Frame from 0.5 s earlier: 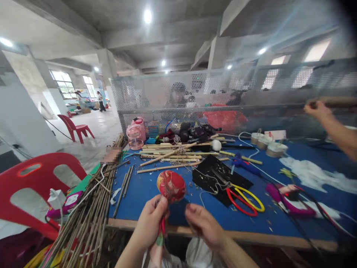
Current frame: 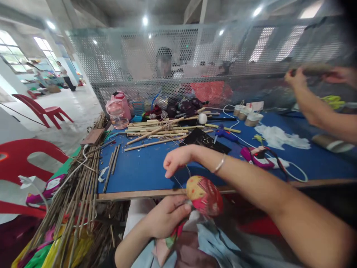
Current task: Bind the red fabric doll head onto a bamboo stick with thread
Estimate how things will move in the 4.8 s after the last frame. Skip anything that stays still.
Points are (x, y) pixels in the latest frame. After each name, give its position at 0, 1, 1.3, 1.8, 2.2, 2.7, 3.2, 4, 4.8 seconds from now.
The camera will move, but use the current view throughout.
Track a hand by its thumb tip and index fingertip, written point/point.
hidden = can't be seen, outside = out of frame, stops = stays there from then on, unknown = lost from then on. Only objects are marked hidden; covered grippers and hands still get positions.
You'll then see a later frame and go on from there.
red patterned fabric doll head on a bamboo stick: (203, 197) (170, 159) (169, 163) (167, 163) (167, 170) (156, 163) (166, 163) (166, 172) (167, 162)
thin pale binding thread: (178, 181) (197, 146) (193, 147) (175, 154) (195, 160) (157, 177) (197, 157) (192, 153) (197, 156)
left hand: (188, 201)/(188, 211) (161, 167)/(172, 179) (161, 171)/(154, 161) (163, 177)/(160, 175) (165, 188)/(163, 189) (155, 179)/(152, 181) unknown
right hand: (167, 181)/(176, 173) (176, 168)/(174, 151) (174, 168)/(174, 159) (175, 168)/(179, 164) (168, 175)/(168, 177) (163, 180)/(164, 185) (173, 173)/(174, 154) (176, 168)/(178, 174) (176, 168)/(176, 154)

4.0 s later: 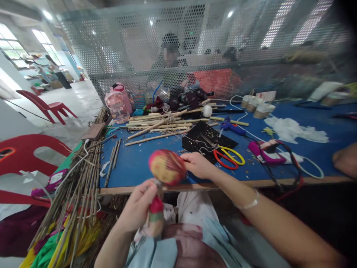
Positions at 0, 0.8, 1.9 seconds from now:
red patterned fabric doll head on a bamboo stick: (167, 167) (168, 156) (148, 162)
thin pale binding thread: (195, 147) (200, 150) (210, 168)
left hand: (158, 182)/(162, 189) (159, 171)/(168, 178) (148, 173)/(152, 178)
right hand: (178, 163)/(180, 169) (178, 163)/(178, 148) (195, 201)/(187, 187)

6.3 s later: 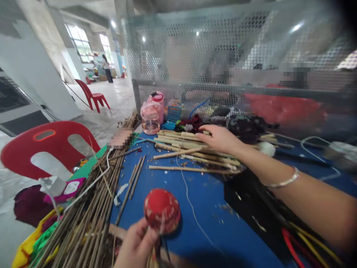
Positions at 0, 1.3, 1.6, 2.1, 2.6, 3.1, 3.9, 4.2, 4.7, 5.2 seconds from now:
red patterned fabric doll head on a bamboo stick: (162, 211) outside (222, 262) (227, 256) (224, 243) (199, 227) (211, 236) (225, 253) (230, 248) (226, 236)
thin pale binding thread: (191, 205) (207, 238) (219, 261) outside (195, 202) outside outside outside outside outside
right hand: (198, 137)/(200, 133) outside unknown

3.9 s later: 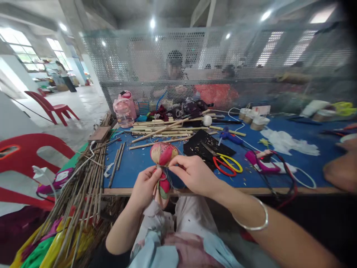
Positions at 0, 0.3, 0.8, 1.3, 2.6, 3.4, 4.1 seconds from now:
red patterned fabric doll head on a bamboo stick: (164, 154) (173, 162) (179, 163) (177, 161) (179, 163) (192, 186) (169, 155)
thin pale binding thread: (166, 168) (169, 183) (170, 180) (179, 184) (163, 178) (165, 169) (171, 171)
left hand: (165, 170)/(168, 173) (169, 174)/(170, 180) (156, 162)/(155, 156) (163, 177)/(164, 184) (155, 174)/(150, 166) (168, 199)/(177, 203) (158, 173)/(162, 181)
right hand: (172, 170)/(171, 172) (178, 173)/(181, 161) (180, 173)/(182, 153) (179, 171)/(180, 153) (180, 173)/(182, 157) (175, 170)/(177, 175) (178, 173)/(178, 180)

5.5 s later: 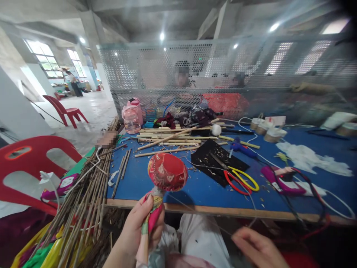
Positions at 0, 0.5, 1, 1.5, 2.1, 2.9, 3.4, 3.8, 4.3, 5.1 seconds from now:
red patterned fabric doll head on a bamboo stick: (167, 173) (190, 225) (211, 262) (167, 171) (195, 196) (201, 202) (163, 168) (179, 178) (181, 173) (200, 194)
thin pale binding thread: (192, 209) (215, 193) (193, 188) (186, 175) (186, 184) (217, 170) (168, 193) (219, 171) (219, 171) (211, 171)
left hand: (152, 195)/(156, 209) (172, 250)/(174, 245) outside/(199, 261) (164, 183)/(164, 195) (189, 211)/(186, 226) (186, 219)/(186, 236) (158, 182)/(159, 192) (168, 189)/(178, 199) (169, 185)/(163, 176) (185, 219)/(186, 238)
right hand: (235, 240)/(239, 252) (224, 183)/(232, 193) (194, 174)/(198, 180) (204, 176)/(204, 177) (185, 170)/(186, 173) (196, 189)/(195, 194) (182, 201)/(178, 208) (186, 187)/(185, 167) (192, 182)/(188, 166) (177, 185)/(178, 189)

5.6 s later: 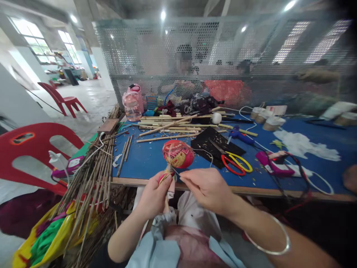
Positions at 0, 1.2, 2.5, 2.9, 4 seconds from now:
red patterned fabric doll head on a bamboo stick: (178, 155) (186, 159) (205, 183) (173, 151) (187, 153)
thin pale binding thread: (176, 172) (208, 149) (196, 147) (171, 164) (182, 169)
left hand: (170, 174)/(174, 179) (178, 177)/(184, 175) (187, 198)/(191, 206) (168, 169)/(171, 174) (176, 169)/(170, 154)
right hand: (185, 179)/(181, 183) (182, 167)/(189, 148) (183, 166)/(186, 163) (179, 173)/(177, 177) (183, 162)/(187, 148)

